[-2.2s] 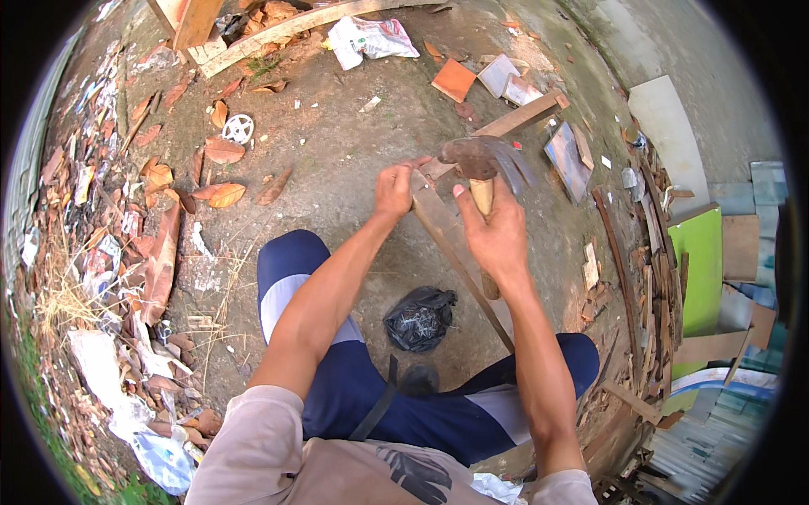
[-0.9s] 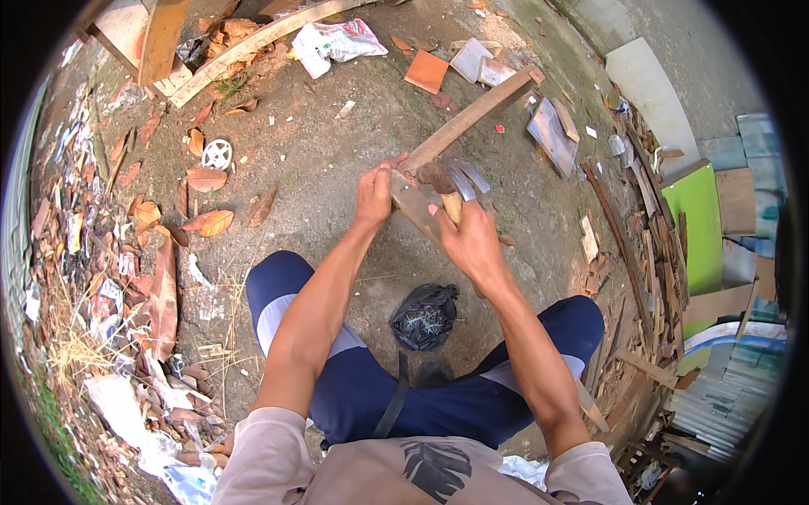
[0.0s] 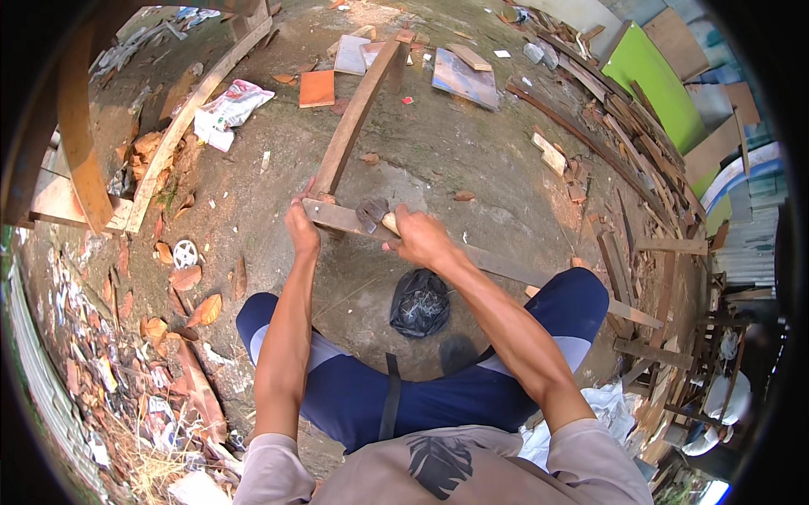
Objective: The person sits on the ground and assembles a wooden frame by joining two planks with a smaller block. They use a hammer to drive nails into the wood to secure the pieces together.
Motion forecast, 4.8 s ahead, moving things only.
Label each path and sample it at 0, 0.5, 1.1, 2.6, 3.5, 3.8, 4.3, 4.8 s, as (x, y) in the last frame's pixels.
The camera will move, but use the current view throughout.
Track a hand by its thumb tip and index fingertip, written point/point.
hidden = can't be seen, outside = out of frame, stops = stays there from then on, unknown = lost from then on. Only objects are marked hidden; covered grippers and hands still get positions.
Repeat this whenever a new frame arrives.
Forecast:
claw hammer with wooden handle: (386, 220) (393, 219) (400, 218) (537, 351) (558, 361) stops
long wooden plank: (487, 261) (491, 263) (501, 265) (554, 292) (571, 294) (573, 290) (571, 292) (578, 299)
left hand: (294, 196)/(320, 199) (304, 189)/(315, 177) (318, 173)/(331, 186) (569, 311)/(562, 304) (586, 319)/(588, 294) (584, 321)/(586, 287) (585, 319)/(579, 289) (591, 316)/(591, 293)
right hand: (386, 248)/(404, 222) (391, 247)/(413, 220) (393, 240)/(419, 223) (532, 358)/(532, 356) (556, 357)/(555, 358) (630, 345)/(628, 362) (639, 348)/(640, 359) (635, 351)/(639, 361)

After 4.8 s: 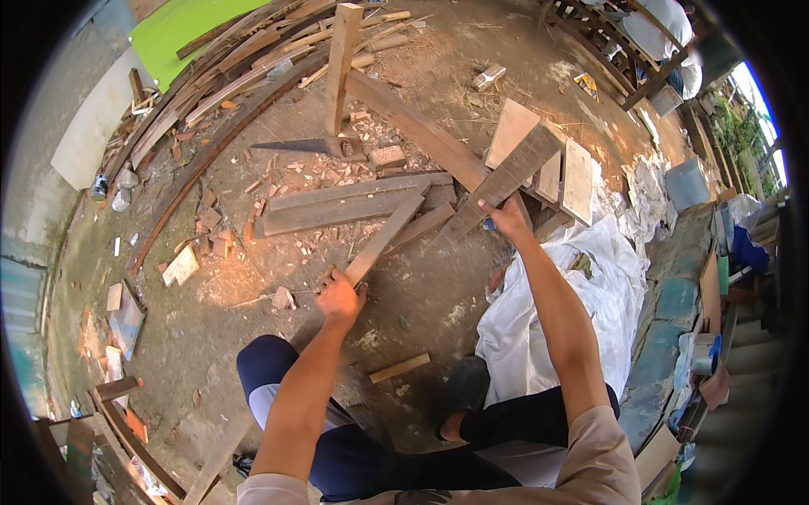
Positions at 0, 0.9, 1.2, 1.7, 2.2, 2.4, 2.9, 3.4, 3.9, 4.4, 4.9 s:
long wooden plank: (322, 311) (313, 330) (307, 334) (307, 332) (313, 322) (307, 331) (311, 333) (312, 329) (315, 329) (306, 327) (304, 331)
wooden frame piece with dark and pale legs: (420, 129) (412, 108) (323, 123) (312, 144) stops
small slatted wooden stool: (544, 162) (544, 162) (544, 162) (544, 162) (544, 162) (544, 162) (539, 156) (535, 159) (538, 171) (522, 174) (513, 183)
short grey wooden board: (420, 227) (420, 227) (420, 227) (420, 227) (407, 218) (385, 214) (364, 239) stops
left hand: (362, 286)/(332, 273) (362, 291)/(332, 272) (360, 288)/(329, 268) (365, 282)/(331, 271) (374, 280)/(352, 272) (369, 289)/(347, 280) (368, 295)/(344, 284) (380, 288)/(356, 275) (387, 280)/(363, 270) stops
right hand: (476, 200)/(507, 184) (459, 128)/(471, 140) (386, 119)/(389, 129) (412, 181)/(422, 182) (434, 207)/(434, 206) (435, 200)/(430, 197) (500, 189)/(517, 151) (500, 188)/(511, 151) (491, 189)/(508, 154) (472, 181)/(495, 157) (459, 211)/(482, 168)

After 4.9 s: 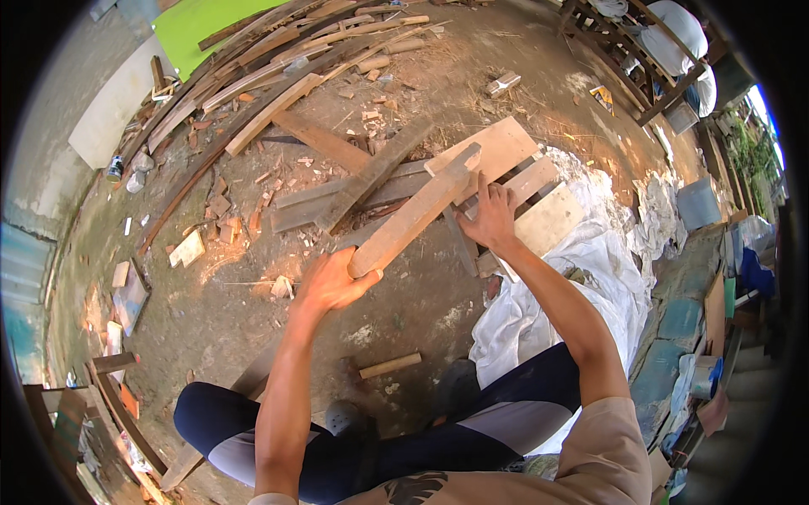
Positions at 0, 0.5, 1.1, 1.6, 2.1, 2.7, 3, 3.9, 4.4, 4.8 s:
claw hammer with wooden handle: (380, 369) (380, 369) (380, 369) (380, 369) (380, 369) (380, 369) (380, 369) (385, 361) (319, 355) (329, 333)
long wooden plank: (295, 318) (296, 327) (296, 326) (297, 329) (292, 337) (280, 376) (269, 390) (252, 395) (243, 410) (315, 375)
small slatted wooden stool: (516, 189) (503, 197) (503, 208) (505, 199) (494, 208) (501, 207) stops
left hand: (379, 277)/(359, 266) (380, 282)/(358, 270) (377, 283)/(359, 269) (385, 279)/(364, 265) (375, 288)/(352, 275) (327, 305)/(302, 294) (316, 348)/(282, 340) (289, 368)/(280, 355) (271, 366)/(270, 352) (227, 390)/(216, 387)
right hand: (461, 215)/(486, 174) (486, 193)/(503, 170) (551, 199)/(568, 219) (552, 196)/(569, 218) (500, 178)/(518, 160) (415, 261)/(398, 231) (418, 266)/(400, 229) (393, 370)/(387, 361) (326, 359)/(304, 338) (345, 333)/(318, 316)

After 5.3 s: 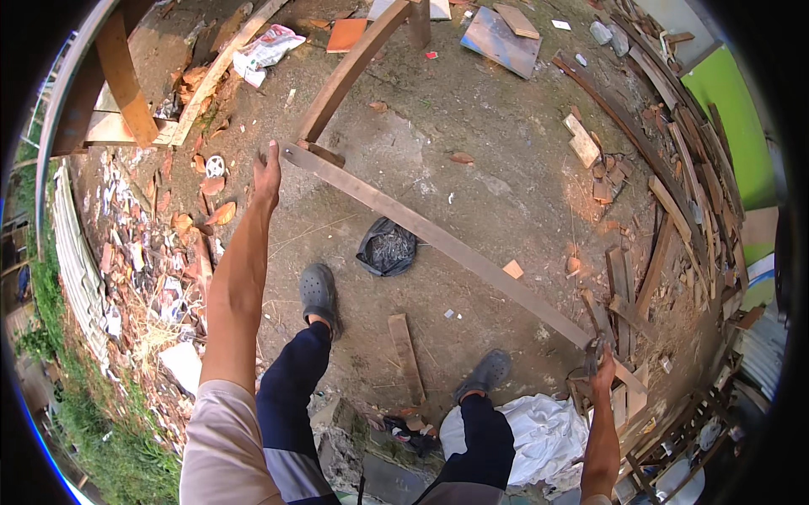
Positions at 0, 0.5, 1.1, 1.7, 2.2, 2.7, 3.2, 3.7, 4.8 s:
claw hammer with wooden handle: (595, 357) (421, 219) (349, 158) (353, 160) (351, 158) (353, 158) (350, 156) (349, 145) (350, 158)
long wooden plank: (442, 240) (410, 211) (424, 215) (431, 226) (427, 222) (423, 218) (412, 209) (402, 204) (419, 212)
wooden frame piece with two legs: (348, 69) (348, 69) (359, 69) (364, 72) (357, 71) (355, 74) (344, 76) (352, 70) (342, 73)
left hand: (280, 143)/(269, 151) (305, 144)/(310, 150) (322, 119)/(340, 133) (336, 128)/(356, 134) (329, 123)/(350, 128) (328, 124)/(350, 128) (328, 132)/(345, 133) (329, 127)/(343, 117) (300, 140)/(332, 136)
right hand: (593, 356)/(606, 342) (409, 225)/(424, 226) (340, 181)/(364, 168) (347, 180)/(372, 168) (342, 178)/(367, 164) (348, 178)/(370, 163) (346, 177)/(367, 163) (335, 155)/(362, 149) (340, 171)/(362, 159)

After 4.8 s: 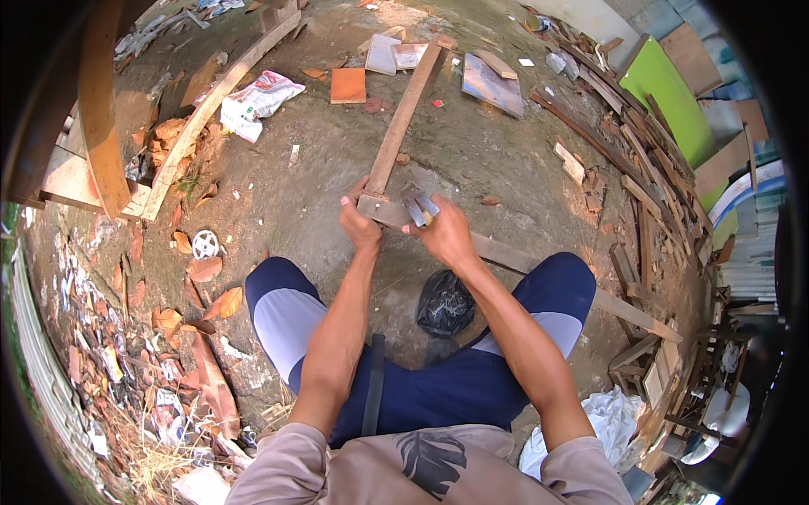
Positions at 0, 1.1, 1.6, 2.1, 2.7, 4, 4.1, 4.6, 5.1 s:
claw hammer with wooden handle: (422, 211) (418, 215) (421, 214) (431, 200) (410, 215) (415, 213) (416, 210) (435, 192) (418, 209)
left hand: (342, 197)/(372, 192) (342, 173)/(366, 170) (346, 170)/(372, 171) (370, 178)/(376, 171) (378, 184)/(393, 190) (377, 180)/(397, 190) (374, 179)/(394, 189) (349, 178)/(375, 176) (358, 179)/(375, 176)
right hand: (405, 229)/(429, 212) (403, 229)/(427, 214) (406, 229)/(428, 213) (407, 204)/(426, 200) (400, 224)/(414, 213) (402, 224)/(422, 208) (402, 222)/(422, 206) (408, 202)/(427, 190) (406, 218)/(422, 207)

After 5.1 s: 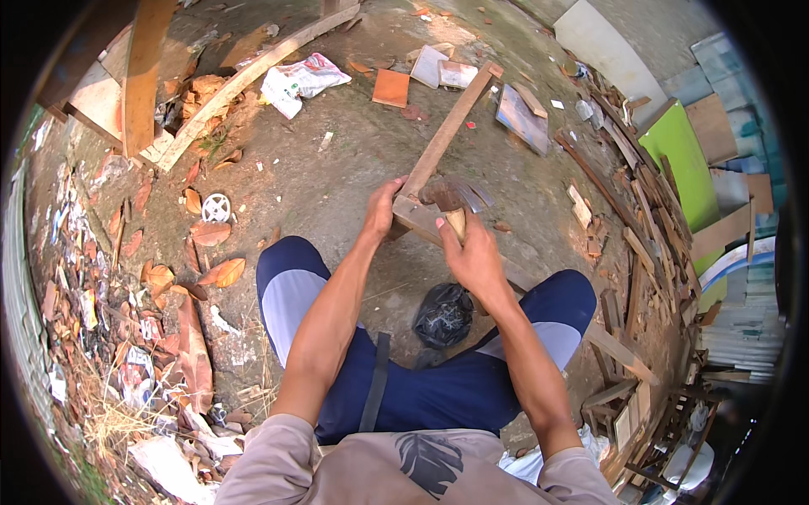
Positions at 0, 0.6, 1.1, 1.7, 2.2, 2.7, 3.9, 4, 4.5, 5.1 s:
claw hammer with wooden handle: (455, 217) (469, 212) (461, 219) (455, 228) (464, 230) (463, 229) (450, 217) (453, 212) (453, 187) (458, 190)
left hand: (395, 179)/(409, 180) (401, 187)/(408, 182) (408, 180)/(401, 181) (402, 194)/(399, 195) (408, 195)/(402, 200) (404, 194)/(402, 208) (366, 228)/(381, 205) (376, 220)/(388, 203) (366, 230)/(381, 204) (368, 231)/(376, 207)
right hand: (444, 222)/(457, 216) (450, 218)/(468, 208) (446, 228)/(465, 224) (440, 246)/(462, 244) (448, 244)/(470, 244) (451, 248)/(468, 244) (437, 233)/(453, 228) (441, 226)/(457, 227) (445, 206)/(455, 200) (443, 199)/(430, 188)

